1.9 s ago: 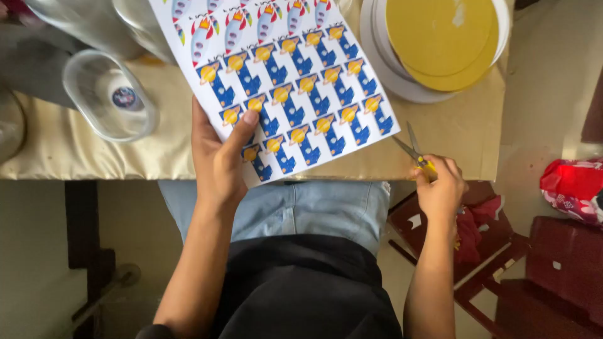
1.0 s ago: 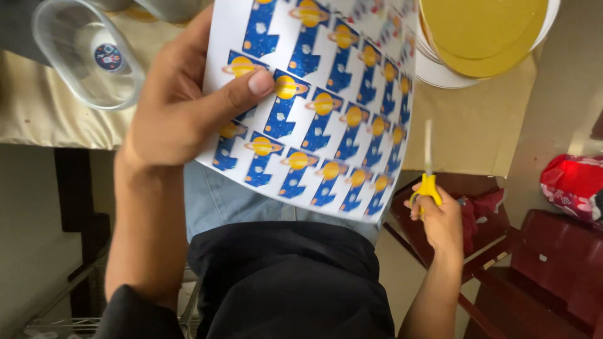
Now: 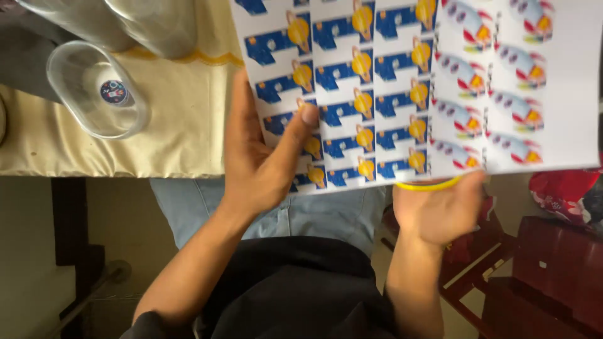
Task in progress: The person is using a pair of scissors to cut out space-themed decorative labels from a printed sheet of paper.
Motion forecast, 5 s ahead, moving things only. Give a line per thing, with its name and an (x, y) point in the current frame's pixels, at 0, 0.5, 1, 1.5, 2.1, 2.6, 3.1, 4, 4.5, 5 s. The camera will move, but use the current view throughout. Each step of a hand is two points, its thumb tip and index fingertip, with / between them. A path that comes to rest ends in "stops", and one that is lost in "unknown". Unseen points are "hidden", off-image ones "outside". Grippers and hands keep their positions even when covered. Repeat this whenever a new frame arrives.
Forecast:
yellow-handled scissors: (424, 186) (402, 217) (456, 255) (481, 238) (523, 220) (505, 207) (504, 206) (500, 206) (492, 199) (504, 202)
printed sheet of space-themed labels: (419, 80) (530, 7) hidden hidden outside outside outside hidden hidden hidden
left hand: (312, 110)/(289, 70) outside unknown
right hand: (483, 161)/(472, 98) (404, 303)/(377, 225) (438, 326)/(406, 230) outside/(446, 239) outside/(444, 203) outside/(437, 201) (507, 334)/(440, 207) (479, 318)/(439, 202) (463, 306)/(433, 205) (469, 314)/(442, 202)

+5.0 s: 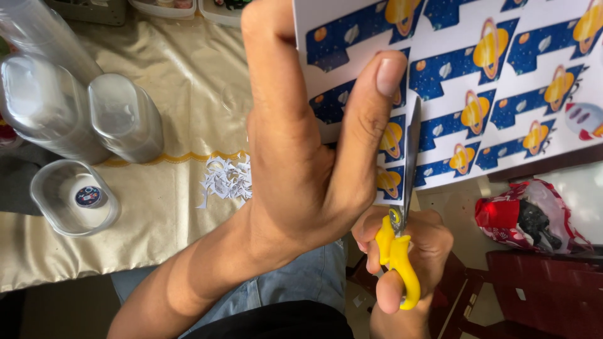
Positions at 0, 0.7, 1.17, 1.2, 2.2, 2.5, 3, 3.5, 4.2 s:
yellow-handled scissors: (398, 222) (406, 226) (411, 232) (410, 232) (418, 244) (418, 236) (416, 219) (397, 212) (396, 203)
printed sheet of space-themed labels: (476, 75) (513, 79) (550, 82) (553, 82) (589, 64) (579, 73) (493, 43) (481, 60) (588, 87)
left hand: (388, 58)/(342, 6) (410, 80)/(358, 3) (430, 101)/(388, 8) (430, 100)/(386, 5) (442, 137)/(405, 34) (435, 135)/(414, 33) (449, 143)/(427, 34) (472, 65)/(467, 41) (458, 96)/(447, 75)
right hand: (396, 307)/(367, 233) (401, 305)/(372, 232) (403, 305)/(373, 231) (402, 306)/(373, 231) (406, 299)/(382, 247) (408, 302)/(383, 250) (407, 290)/(375, 243) (393, 287)/(361, 242) (402, 292)/(367, 238)

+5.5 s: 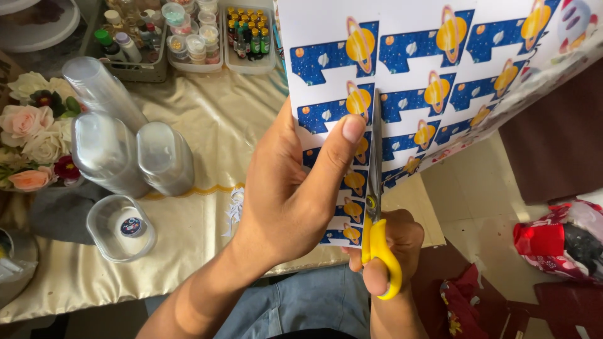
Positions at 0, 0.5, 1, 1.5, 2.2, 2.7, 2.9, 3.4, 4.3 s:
yellow-handled scissors: (373, 207) (376, 204) (375, 203) (377, 200) (378, 200) (373, 198) (371, 196) (377, 186) (332, 179)
printed sheet of space-themed labels: (438, 89) (440, 97) (439, 101) (435, 104) (432, 108) (427, 104) (426, 104) (432, 106) (356, 122)
left hand: (354, 126)/(360, 113) (355, 133)/(364, 123) (355, 141)/(360, 130) (354, 145)/(361, 113) (353, 148)/(360, 127) (349, 147)/(355, 135) (346, 146)/(354, 122) (351, 153)/(358, 127) (305, 161)/(314, 147)
right hand: (380, 284)/(359, 249) (380, 280)/(356, 241) (378, 281)/(357, 250) (386, 270)/(376, 245) (388, 272)/(361, 230) (376, 274)/(355, 226) (374, 270)/(353, 239) (385, 260)/(360, 209) (347, 232)/(319, 198)

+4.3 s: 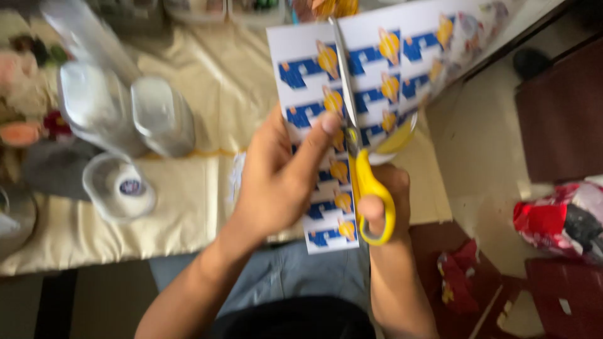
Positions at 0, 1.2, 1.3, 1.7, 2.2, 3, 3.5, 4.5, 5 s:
yellow-handled scissors: (355, 143) (400, 223) (389, 229) (406, 223) (420, 239) (360, 246) (361, 248) (364, 249) (369, 250)
printed sheet of space-themed labels: (400, 75) (305, 210) (312, 209) (336, 216) (303, 157) (330, 151) (334, 150) (336, 152) (342, 152)
paper strip of blue number-one labels: (321, 141) (244, 157) stops
left hand: (331, 120)/(341, 104) (294, 237)/(254, 211) (301, 241)/(262, 207) (301, 236)/(299, 224) (283, 165)/(280, 164) (314, 163)/(295, 147) (307, 169)/(299, 151) (318, 170)/(312, 154) (324, 177)/(318, 160)
right hand: (371, 207)/(334, 163) (375, 235)/(381, 228) (364, 241)/(373, 235) (379, 242)/(385, 224) (421, 276)/(409, 259) (377, 296)/(345, 266) (374, 300)/(347, 266) (372, 304)/(348, 267) (377, 305)/(351, 266)

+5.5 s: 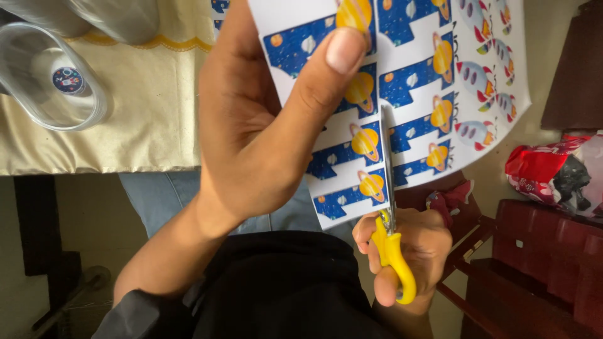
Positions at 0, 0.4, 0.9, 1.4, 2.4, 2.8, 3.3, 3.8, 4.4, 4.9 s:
yellow-handled scissors: (389, 222) (395, 234) (395, 235) (399, 235) (406, 239) (408, 239) (411, 237) (411, 237) (405, 242) (409, 238)
printed sheet of space-themed labels: (419, 85) (437, 91) (442, 99) (451, 93) (462, 96) (485, 106) (495, 118) (500, 122) (506, 120) (492, 113)
left hand: (358, 76)/(355, 52) (353, 74)/(363, 46) (362, 99)/(389, 74) (368, 108)/(379, 77) (374, 132)/(386, 112) (382, 143)/(398, 115) (388, 158)/(412, 117) (388, 162)/(415, 113) (387, 170)/(420, 136) (388, 164)/(405, 140)
right hand: (386, 300)/(366, 238) (399, 315)/(371, 256) (384, 284)/(374, 240) (395, 286)/(379, 237) (375, 185)/(403, 174) (389, 174)/(424, 182) (389, 168)/(438, 230) (395, 176)/(390, 274) (346, 195)/(325, 241) (376, 158)/(325, 164)

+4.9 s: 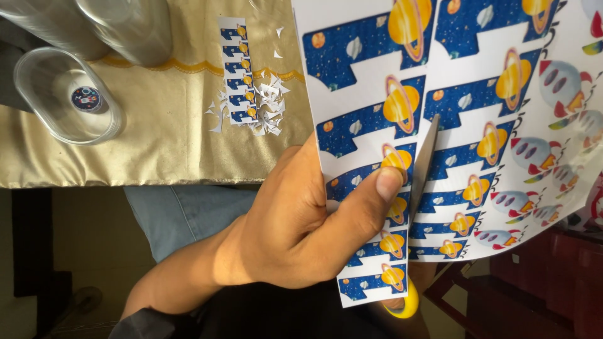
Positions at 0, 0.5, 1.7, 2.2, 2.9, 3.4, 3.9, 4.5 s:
yellow-handled scissors: (411, 250) (405, 248) (413, 236) (393, 208) (431, 297) (420, 270) (417, 231) (401, 222)
printed sheet of space-themed labels: (485, 137) (471, 128) (480, 151) (463, 126) (382, 101) (450, 130) (471, 147) (463, 149)
left hand: (390, 182)/(405, 159) (382, 174)/(395, 154) (391, 193)/(401, 177) (364, 107)/(378, 86) (287, 88)/(312, 81) (348, 150)/(375, 128) (392, 183)/(408, 161) (391, 184)/(410, 173)
right hand: (377, 171)/(328, 177) (462, 191)/(410, 153) (342, 255)/(334, 223) outside/(322, 293) (433, 312)/(402, 298) (422, 317)/(389, 274) (408, 302)/(366, 250) (344, 241)/(333, 223)

